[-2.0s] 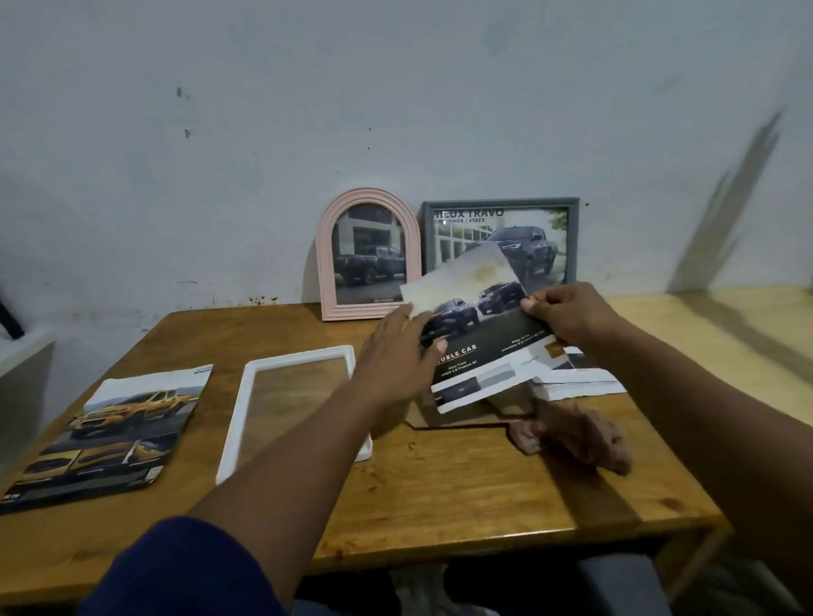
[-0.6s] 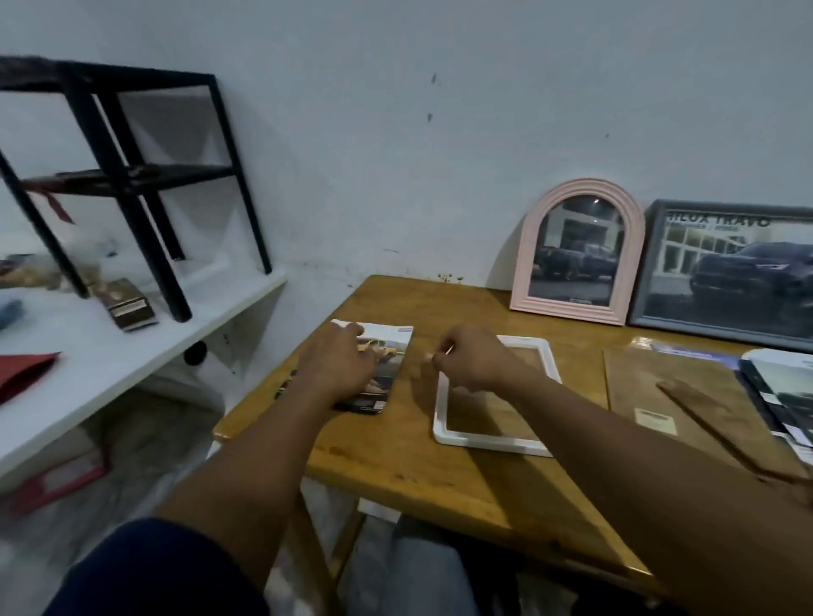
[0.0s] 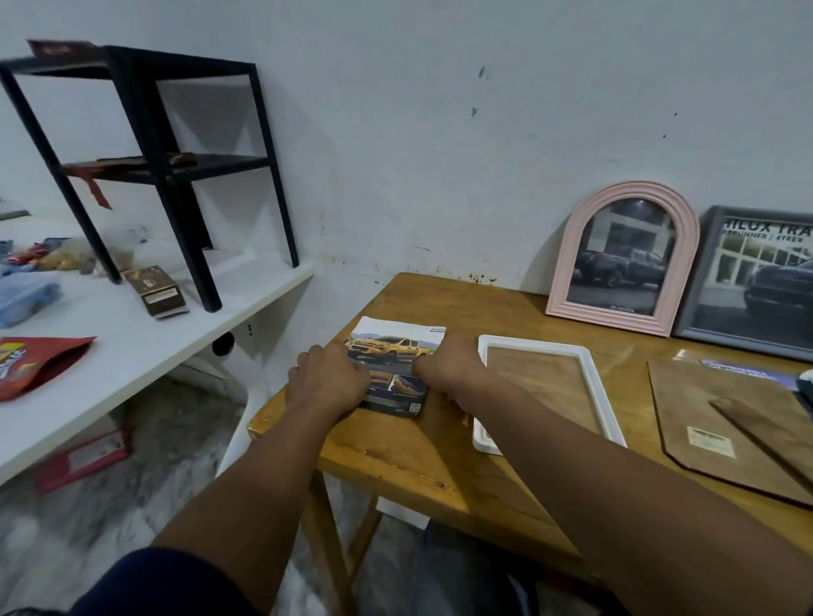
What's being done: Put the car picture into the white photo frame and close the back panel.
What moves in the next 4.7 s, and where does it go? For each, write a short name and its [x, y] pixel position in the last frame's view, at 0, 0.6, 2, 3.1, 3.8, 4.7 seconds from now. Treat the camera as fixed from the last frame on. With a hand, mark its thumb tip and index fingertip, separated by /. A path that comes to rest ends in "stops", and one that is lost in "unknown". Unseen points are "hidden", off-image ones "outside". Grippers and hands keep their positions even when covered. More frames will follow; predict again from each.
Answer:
yellow car picture with safety page on reverse: [385, 366] [489, 348] [559, 409] [575, 411] [633, 432] [633, 432]
brown back panel with stand: [743, 425] [743, 425] [743, 425] [743, 425] [758, 432] [598, 367]
left hand: [365, 363]/[349, 355] [433, 339]/[423, 321] [481, 379]/[485, 359] [502, 380]/[490, 351] [648, 386]/[638, 356] [547, 347]/[535, 328]
right hand: [417, 364]/[423, 356] [537, 341]/[535, 329] [554, 391]/[566, 356] [544, 399]/[558, 365] [758, 409]/[806, 392] [609, 355]/[631, 367]

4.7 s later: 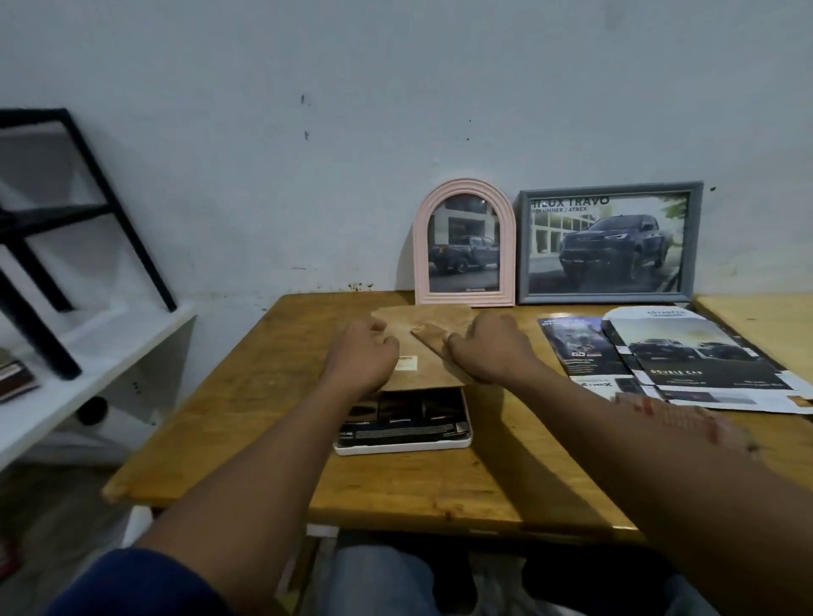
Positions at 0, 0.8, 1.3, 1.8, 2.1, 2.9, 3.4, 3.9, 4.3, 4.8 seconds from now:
white photo frame: [404, 413] [404, 413] [404, 413] [404, 413] [404, 413] [404, 413] [416, 379] [416, 379] [421, 379] [435, 376]
brown back panel with stand: [423, 347] [407, 390] [412, 389] [416, 393] [421, 387] [426, 379] [425, 377] [423, 375] [426, 375] [438, 373]
left hand: [393, 338]/[387, 324] [372, 386]/[368, 359] [380, 390]/[377, 369] [390, 381]/[379, 359] [389, 378]/[382, 358] [399, 380]/[391, 372] [401, 401]/[386, 365] [404, 400]/[380, 358] [408, 397]/[386, 367] [417, 378]/[399, 365]
right hand: [445, 333]/[469, 339] [426, 373]/[461, 362] [429, 374]/[457, 367] [427, 375]/[456, 355] [441, 368]/[460, 361] [440, 368]/[450, 366] [436, 409]/[455, 362] [436, 404]/[451, 362] [439, 389]/[461, 353] [470, 370]/[478, 365]

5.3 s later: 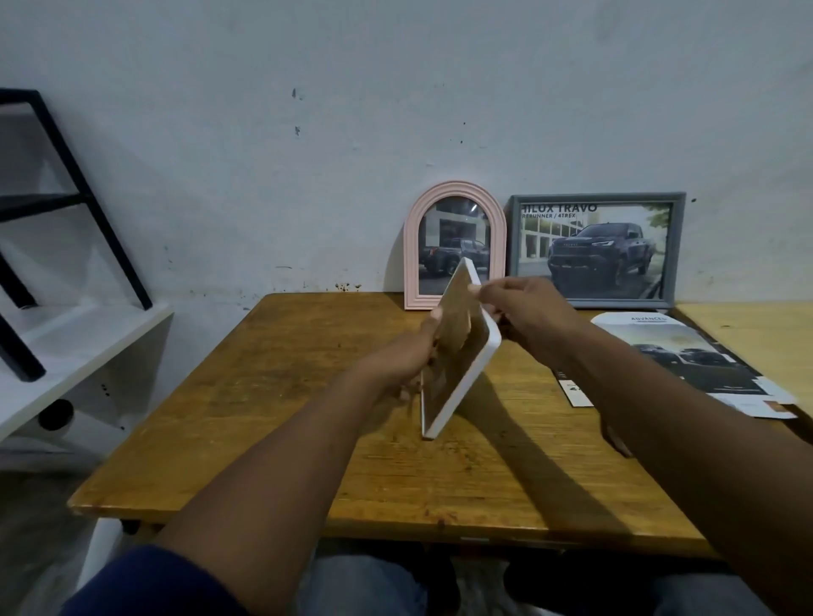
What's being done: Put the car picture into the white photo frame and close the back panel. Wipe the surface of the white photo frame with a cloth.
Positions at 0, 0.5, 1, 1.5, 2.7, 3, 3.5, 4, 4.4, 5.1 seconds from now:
white photo frame: [460, 348] [424, 359] [443, 387] [449, 394] stops
yellow car picture with safety page on reverse: hidden [425, 358] [443, 386] [448, 391] [456, 392] [456, 392] [455, 400] [445, 394] [451, 390] [456, 384]
red checked cloth: [615, 436] [615, 436] [615, 436] [615, 436] [613, 388] [465, 344] [400, 350] [450, 355] [412, 376] [419, 409]
left hand: [442, 308]/[451, 344] [393, 311]/[402, 332] [407, 363]/[389, 381] [416, 373]/[397, 364] [479, 368]/[466, 345] [392, 371]/[396, 357] [395, 370]/[396, 365] stops
right hand: [474, 294]/[472, 297] [458, 340]/[453, 337] [481, 379]/[484, 359] [486, 377]/[492, 369] [558, 352]/[538, 362] [459, 337]/[459, 341] [414, 364]/[403, 351] [433, 380]/[457, 355] [423, 393]/[400, 367] [407, 421]/[403, 380]

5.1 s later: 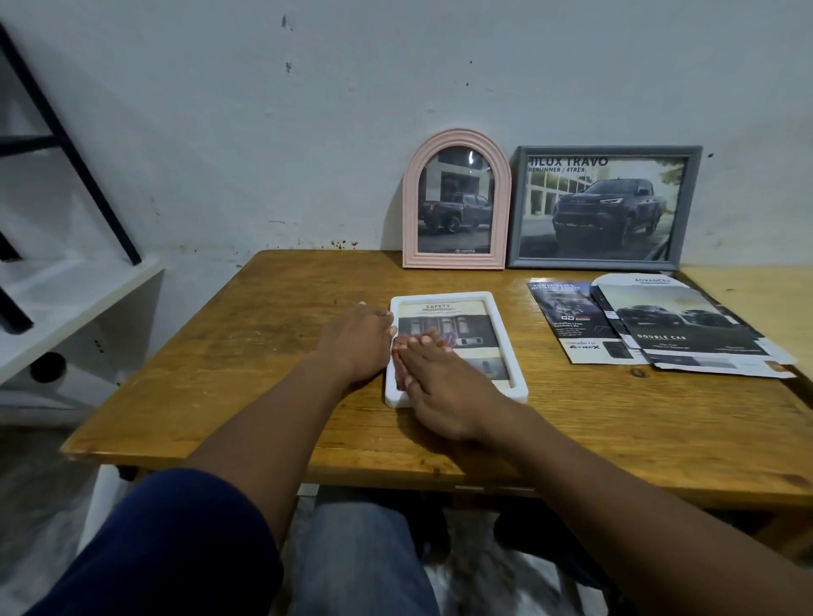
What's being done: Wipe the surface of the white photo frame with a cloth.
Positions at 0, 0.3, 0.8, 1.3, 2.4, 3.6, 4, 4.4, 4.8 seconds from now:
white photo frame: [452, 347] [450, 348] [450, 353] [449, 352] [455, 356] [466, 358] [476, 362] [476, 360] [483, 350]
yellow car picture with safety page on reverse: [455, 342] [447, 344] [452, 350] [449, 350] [460, 355] [468, 355] [474, 366] [478, 354] [483, 349]
red checked cloth: [419, 352] [450, 363] [407, 372] [530, 338] [509, 384] [532, 310] [446, 337] [393, 345] [449, 389]
left hand: [391, 325]/[388, 322] [391, 326]/[387, 324] [390, 326]/[390, 320] [397, 326]/[391, 310] [453, 344]/[450, 322] [444, 354]/[426, 344] [391, 323]/[403, 308] [378, 341]/[400, 319] [417, 323]/[402, 328]
right hand: [404, 375]/[401, 335] [463, 384]/[445, 353] [400, 392]/[392, 367] [542, 315]/[518, 316] [542, 391]/[510, 380] [540, 302]/[517, 295] [464, 331]/[432, 321] [400, 363]/[381, 346] [476, 415]/[437, 403]

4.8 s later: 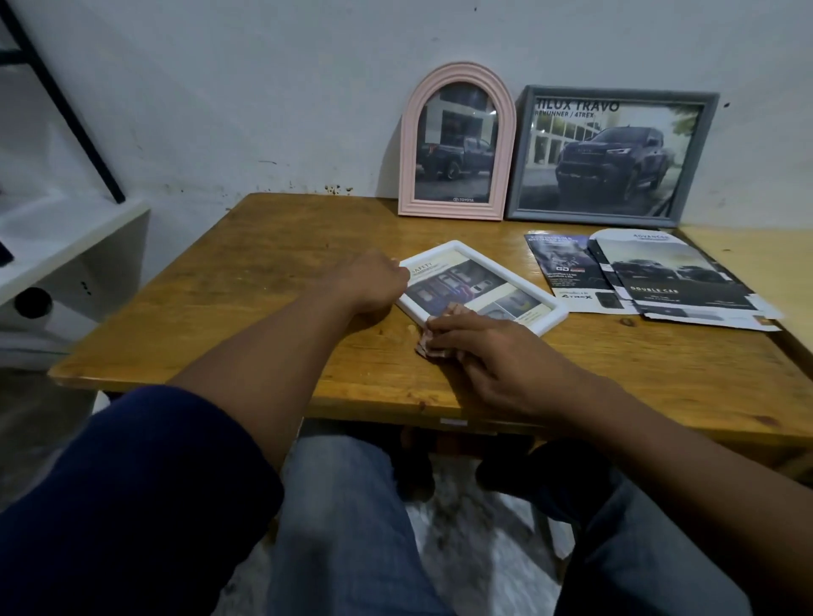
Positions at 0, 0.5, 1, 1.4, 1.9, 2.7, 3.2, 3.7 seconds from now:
white photo frame: [475, 296] [468, 301] [472, 301] [472, 304] [461, 298] [372, 192] [331, 159] [337, 152]
yellow car picture with safety page on reverse: [475, 295] [469, 301] [473, 300] [472, 302] [461, 296] [372, 192] [331, 159] [337, 152]
red checked cloth: [440, 334] [539, 306] [473, 351] [597, 319] [650, 323] [650, 323] hidden hidden
left hand: [410, 265]/[395, 272] [442, 289]/[427, 263] [439, 284]/[434, 258] [419, 273]/[390, 263] [420, 288]/[415, 283] [332, 203]/[328, 198] [285, 159]/[278, 153] [299, 160]/[285, 134]
right hand: [464, 353]/[426, 340] [560, 314]/[533, 299] [512, 378]/[471, 351] [628, 329]/[594, 320] [513, 287]/[522, 284] [427, 202]/[426, 191] [374, 170]/[373, 158] [376, 164]/[377, 162]

